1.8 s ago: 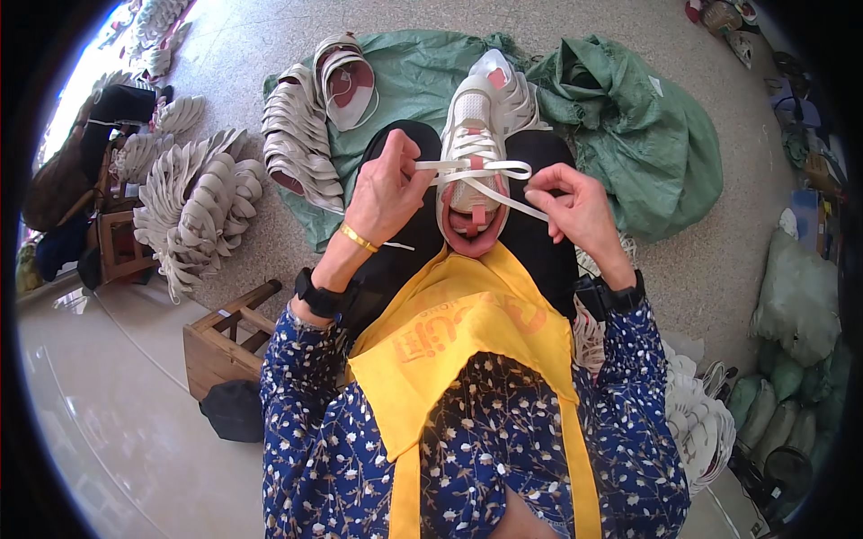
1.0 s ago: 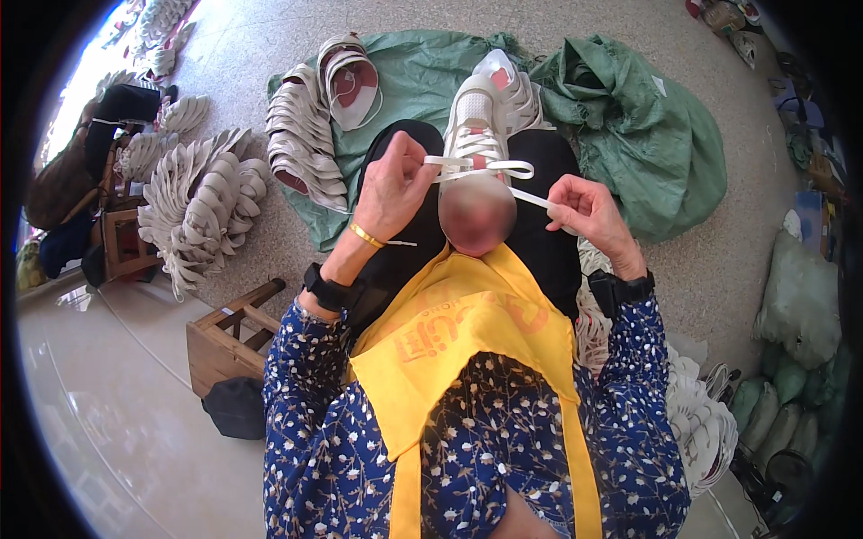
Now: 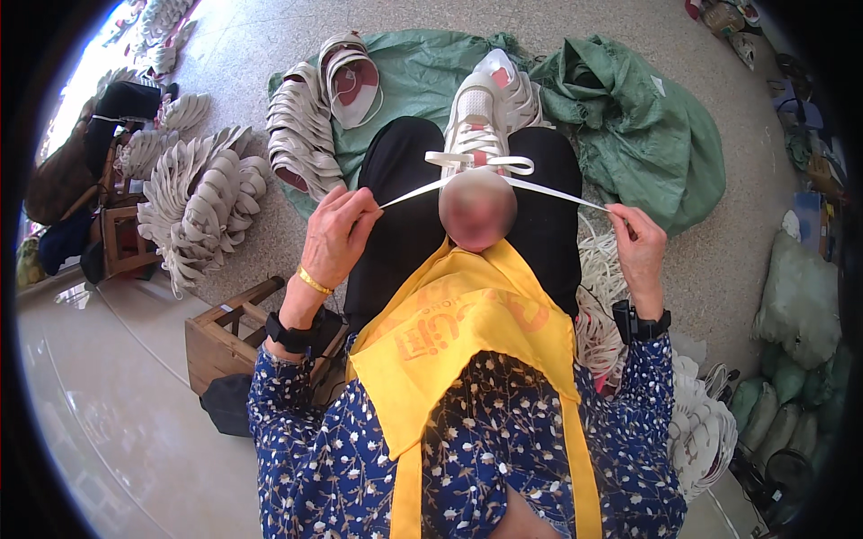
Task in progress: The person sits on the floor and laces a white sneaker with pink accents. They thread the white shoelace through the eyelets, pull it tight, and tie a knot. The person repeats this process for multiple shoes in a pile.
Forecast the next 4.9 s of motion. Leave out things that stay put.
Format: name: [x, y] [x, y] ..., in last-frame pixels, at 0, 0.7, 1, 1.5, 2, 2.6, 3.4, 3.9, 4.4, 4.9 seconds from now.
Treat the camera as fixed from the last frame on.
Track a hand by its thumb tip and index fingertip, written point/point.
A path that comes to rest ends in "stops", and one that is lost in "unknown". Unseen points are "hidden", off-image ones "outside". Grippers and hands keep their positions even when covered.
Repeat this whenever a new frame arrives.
left hand: [375, 211]/[367, 212] [317, 224]/[311, 222] [317, 213]/[310, 212] [410, 153]/[400, 155] [432, 54]/[431, 76] [431, 182]/[422, 183] [426, 182]/[416, 182] [436, 176]/[433, 175] [441, 176]/[435, 174] [449, 182]/[440, 178]
right hand: [615, 214]/[615, 206] [619, 219]/[619, 219] [607, 222]/[609, 230] [571, 175]/[559, 176] [526, 181]/[524, 179] [520, 179]/[521, 176] [504, 181]/[507, 178] [520, 185]/[524, 181] [529, 189]/[531, 183] [522, 192]/[534, 184]

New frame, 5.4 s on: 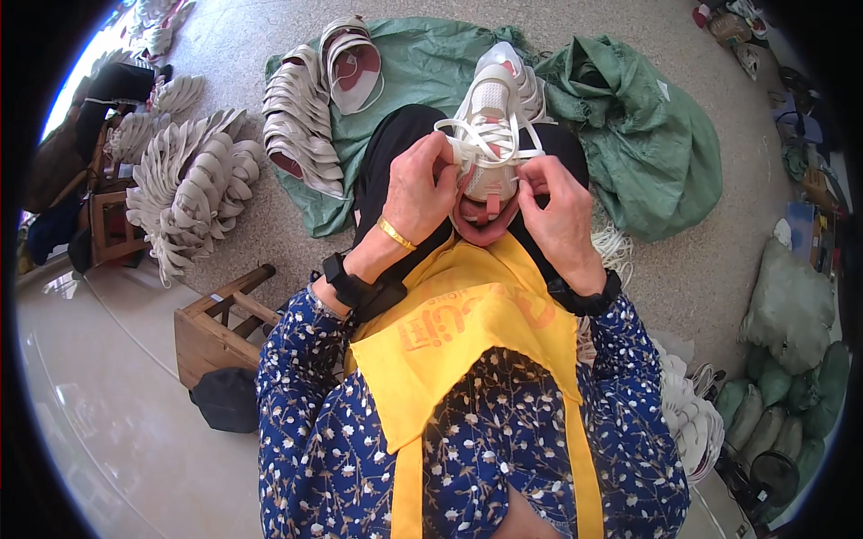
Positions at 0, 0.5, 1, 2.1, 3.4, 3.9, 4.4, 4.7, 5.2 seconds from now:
white sneaker upper with pink accents: [487, 158] [489, 155] [490, 157] [487, 158] [481, 151] [477, 144] [451, 130] [461, 137] [485, 137]
white shoelace: [487, 143] [487, 140] [488, 146] [490, 154] [482, 154] [475, 138] [419, 112] [430, 121] [479, 128]
left hand: [451, 168]/[447, 163] [466, 175]/[454, 168] [458, 175]/[452, 166] [461, 172]/[452, 166] [452, 175]/[441, 170] [484, 229]/[486, 203] [433, 180]/[427, 156] [454, 200]/[450, 169] [471, 204]/[497, 176]
right hand: [524, 184]/[527, 173] [520, 182]/[518, 171] [475, 223]/[480, 214] [555, 186]/[552, 177] [510, 188]/[523, 175] [511, 162]/[518, 154] [521, 179]/[524, 163] [518, 176]/[518, 155] [525, 178]/[529, 160]

